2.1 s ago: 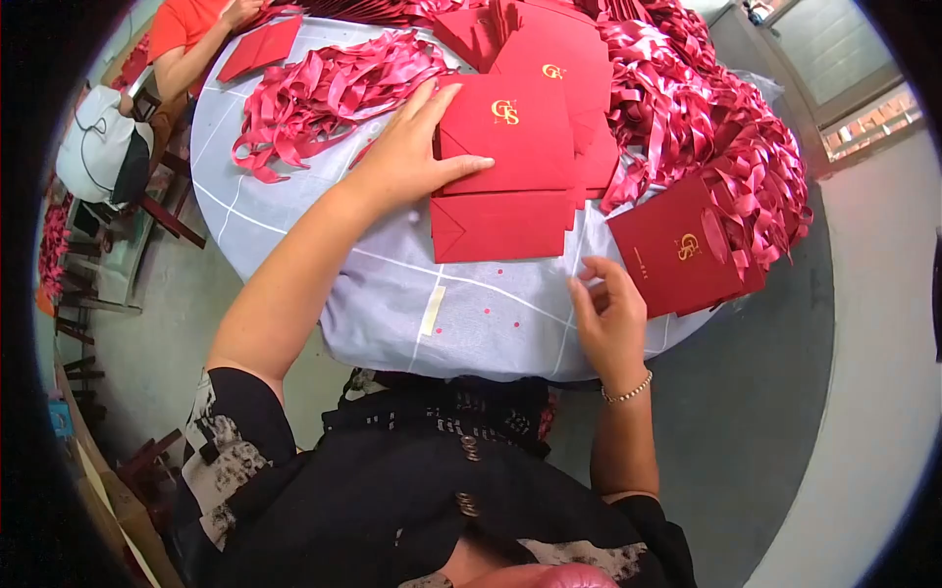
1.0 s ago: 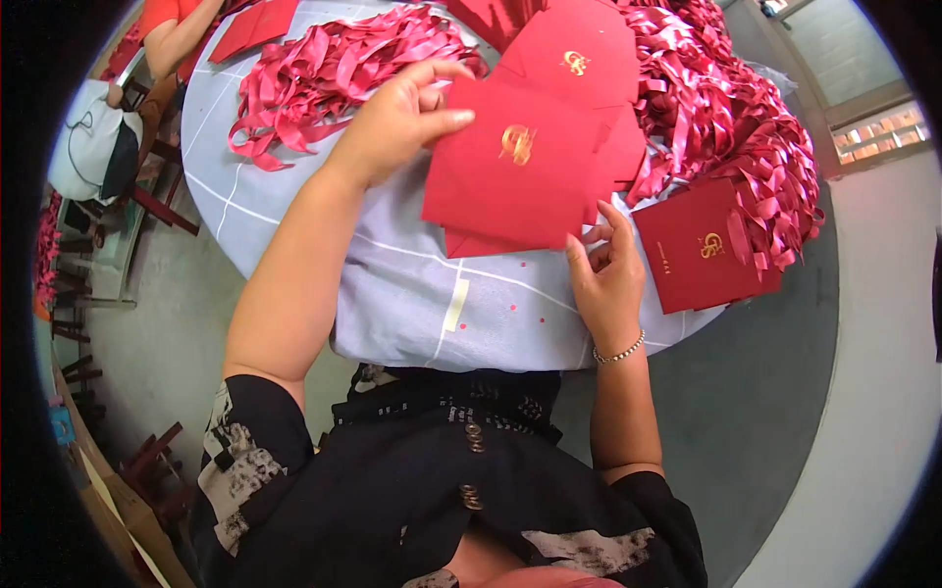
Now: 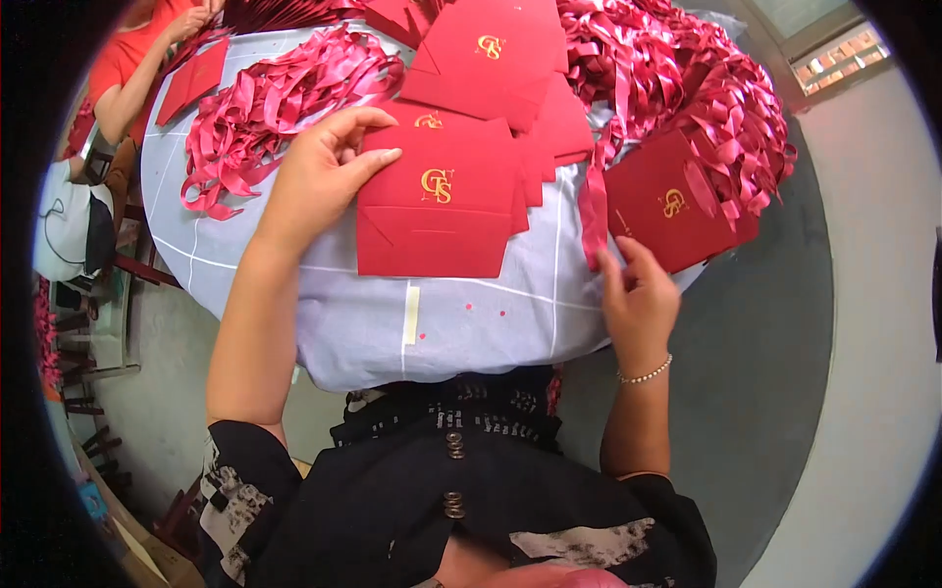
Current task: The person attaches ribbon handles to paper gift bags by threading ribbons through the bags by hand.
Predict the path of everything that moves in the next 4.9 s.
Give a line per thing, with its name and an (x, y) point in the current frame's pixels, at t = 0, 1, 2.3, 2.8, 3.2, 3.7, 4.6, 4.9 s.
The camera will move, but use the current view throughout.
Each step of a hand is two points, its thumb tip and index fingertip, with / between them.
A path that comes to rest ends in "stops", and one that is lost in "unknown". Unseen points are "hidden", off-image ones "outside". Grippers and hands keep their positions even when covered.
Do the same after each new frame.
red paper gift bag: (436, 201) (461, 296) (446, 321) (453, 311) (446, 318) (437, 325) (453, 338) (457, 341)
pink satin ribbon: (593, 209) (557, 205) (570, 248) (567, 245) (564, 268) (560, 276) (560, 233) (461, 316)
left hand: (396, 158)/(395, 130) (413, 280)/(401, 230) (413, 279)/(407, 248) (411, 286)/(407, 255) (408, 284)/(407, 257) (408, 288)/(406, 263) (421, 304)/(432, 289) (424, 308)/(435, 293)
right hand: (600, 256)/(615, 246) (549, 209)/(557, 193) (455, 277)/(461, 264) (461, 276)/(461, 269) (445, 278)/(443, 273) (436, 274)/(438, 273) (446, 301)/(445, 274) (450, 284)/(455, 275)

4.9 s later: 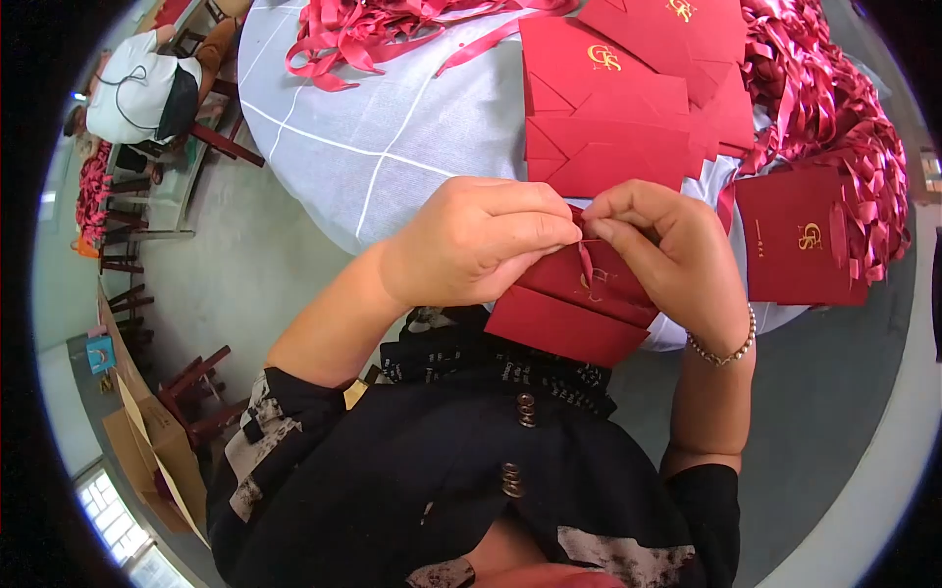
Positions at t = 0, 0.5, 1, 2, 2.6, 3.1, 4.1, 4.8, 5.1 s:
red paper gift bag: (577, 294) (583, 300) (583, 304) (552, 266) (556, 267) (545, 291) (555, 257) (570, 269) (561, 277)
pink satin ribbon: (589, 268) (592, 277) (593, 280) (598, 259) (601, 259) (582, 304) (621, 255) (625, 258) (593, 296)
left hand: (550, 246)/(573, 234) (538, 246)/(567, 238) (557, 252)/(569, 241) (527, 165)/(528, 150) (589, 219)/(591, 178) (580, 244)/(582, 204) (578, 214)/(552, 185) (582, 233)/(570, 202) (579, 236)/(569, 204)
right hand: (590, 230)/(596, 221) (585, 236)/(601, 222) (585, 233)/(607, 224) (698, 272)/(718, 259) (670, 300)/(687, 274) (567, 375)/(574, 367) (713, 314)/(715, 312) (770, 258)/(773, 245) (650, 253)/(650, 243)

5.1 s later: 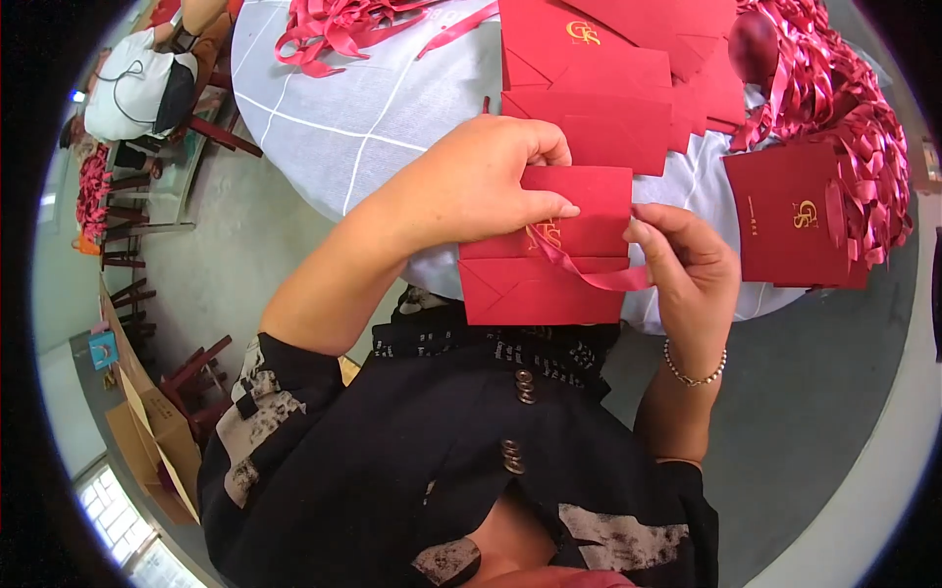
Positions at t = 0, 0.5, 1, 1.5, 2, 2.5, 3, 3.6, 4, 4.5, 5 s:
red paper gift bag: (545, 250) (546, 257) (552, 265) (554, 282) (556, 275) (611, 279) (584, 309) (557, 342) (558, 326) (620, 286) (598, 237)
pink satin ribbon: (577, 269) (559, 286) (562, 291) (571, 301) (571, 287) (606, 302) (566, 348) (583, 255) (584, 232) (610, 214) (688, 141)
left hand: (562, 209)/(551, 177) (565, 206)/(552, 179) (562, 217)/(563, 184) (562, 229)/(571, 208) (561, 233)/(567, 209) (565, 277)/(577, 265) (546, 294)/(548, 286) (525, 324)/(513, 317) (550, 318)/(542, 304) (557, 280)/(543, 251) (500, 259)/(563, 193)
right hand: (635, 225)/(636, 215) (600, 218)/(609, 214) (605, 207)/(613, 210) (610, 217)/(617, 232) (607, 244)/(621, 236) (625, 239)/(631, 224) (615, 294)/(626, 288) (638, 203)/(629, 184) (615, 174)/(608, 161) (706, 203)/(707, 176) (634, 239)/(666, 172)

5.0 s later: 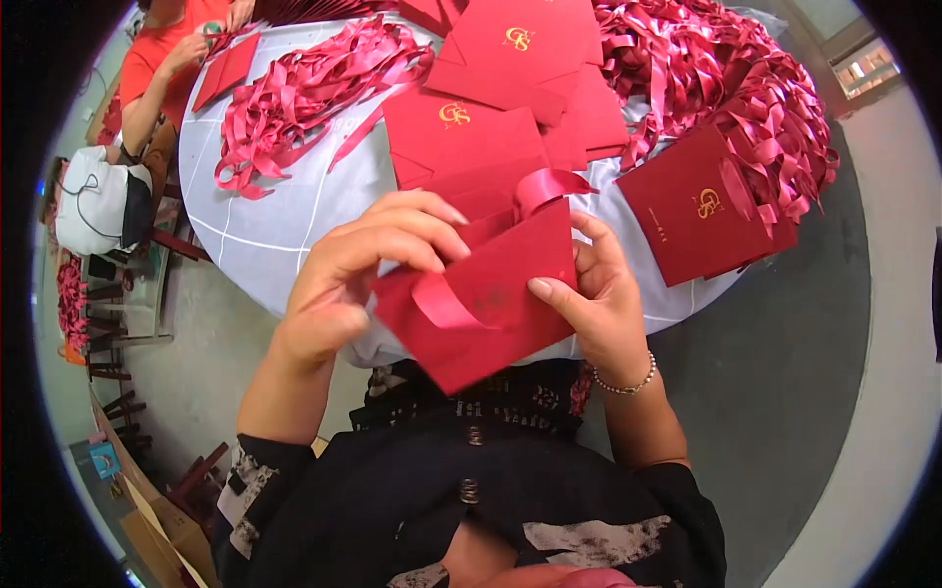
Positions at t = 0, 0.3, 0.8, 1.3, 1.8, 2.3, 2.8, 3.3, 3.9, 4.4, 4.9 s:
red paper gift bag: (483, 298) (487, 280) (487, 289) (484, 294) (489, 292) (484, 297) (484, 296) (482, 301) (480, 299) (487, 296) (466, 309)
pink satin ribbon: (542, 188) (524, 182) (519, 185) (521, 190) (524, 190) (515, 197) (517, 194) (516, 200) (506, 200) (512, 199) (499, 204)
pink satin ribbon: hidden hidden hidden hidden hidden (624, 148) (615, 237) (611, 270) (623, 279) (619, 272) (559, 261)
left hand: (377, 342)/(433, 274) (421, 242)/(418, 220) (453, 309)/(449, 274) (433, 272)/(425, 231) (430, 282)/(432, 242) (431, 275)/(431, 245) (429, 269)/(429, 242) (431, 270)/(428, 244) (437, 278)/(437, 240) (442, 279)/(442, 237) (442, 287)/(437, 240)
right hand: (529, 287)/(551, 215) (522, 268)/(536, 222) (527, 272)/(537, 227) (525, 283)/(530, 250) (550, 267)/(555, 237) (619, 166)/(628, 154) (612, 308)/(619, 290) (615, 177)/(619, 173) (605, 178)/(616, 160) (617, 171)/(615, 169) (470, 279)/(463, 262)

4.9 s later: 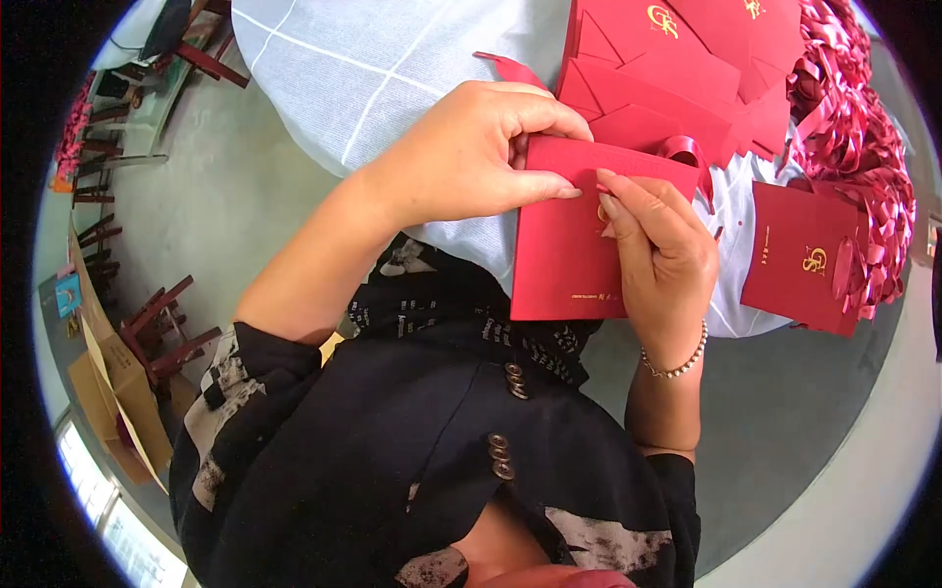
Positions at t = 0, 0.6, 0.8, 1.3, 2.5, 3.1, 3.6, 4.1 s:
red paper gift bag: (583, 235) (581, 233) (580, 234) (576, 240) (614, 256) (619, 262) (626, 261) (604, 253)
pink satin ribbon: (680, 147) (678, 146) (679, 146) (685, 147) (719, 161) (583, 150) (592, 152) (691, 156)
pink satin ribbon: (712, 243) (708, 269) (707, 269) (706, 273) (632, 201) (646, 252) (628, 244) (629, 251)
left hand: (562, 196)/(585, 142) (560, 195)/(587, 141) (556, 193)/(586, 142) (554, 189)/(583, 152) (576, 210)/(614, 165) (574, 229)/(596, 218) (571, 213)/(591, 192) (616, 168)/(622, 145)
right hand: (603, 204)/(604, 182) (598, 187)/(609, 187) (600, 184)/(610, 184) (599, 195)/(603, 188) (631, 207)/(662, 192) (627, 217)/(636, 194) (665, 85)/(693, 69) (635, 276)/(651, 259)

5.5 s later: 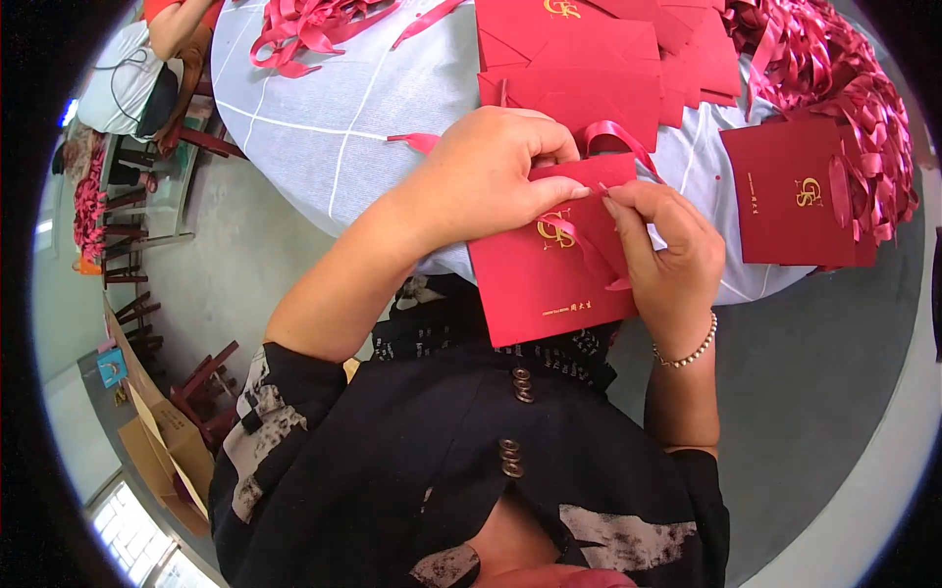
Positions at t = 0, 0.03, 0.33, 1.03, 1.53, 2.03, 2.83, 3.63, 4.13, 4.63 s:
red paper gift bag: (556, 254) (556, 254) (552, 256) (549, 265) (559, 271) (559, 279) (588, 285) (577, 261) (774, 188) (765, 192)
pink satin ribbon: (609, 132) (608, 132) (606, 131) (602, 127) (605, 140) (606, 148) (460, 179) (606, 163) hidden hidden
pink satin ribbon: (589, 253) (588, 252) (587, 252) (573, 226) (564, 246) (598, 263) (589, 207) (564, 113) (814, 158) (807, 183)
left hand: (569, 186)/(559, 171) (570, 186)/(560, 170) (574, 188)/(561, 174) (570, 193)/(569, 177) (565, 216)/(564, 197) (565, 232)/(567, 216) (553, 289)/(569, 267) (571, 227)/(570, 210) unknown
right hand: (612, 207)/(617, 200) (610, 204)/(617, 196) (607, 191)/(612, 186) (597, 184)/(600, 188) (597, 200)/(621, 180) (602, 217)/(599, 181) (606, 119)/(587, 125) (698, 128)/(694, 121) (814, 248)/(836, 245) (689, 213)/(706, 184)

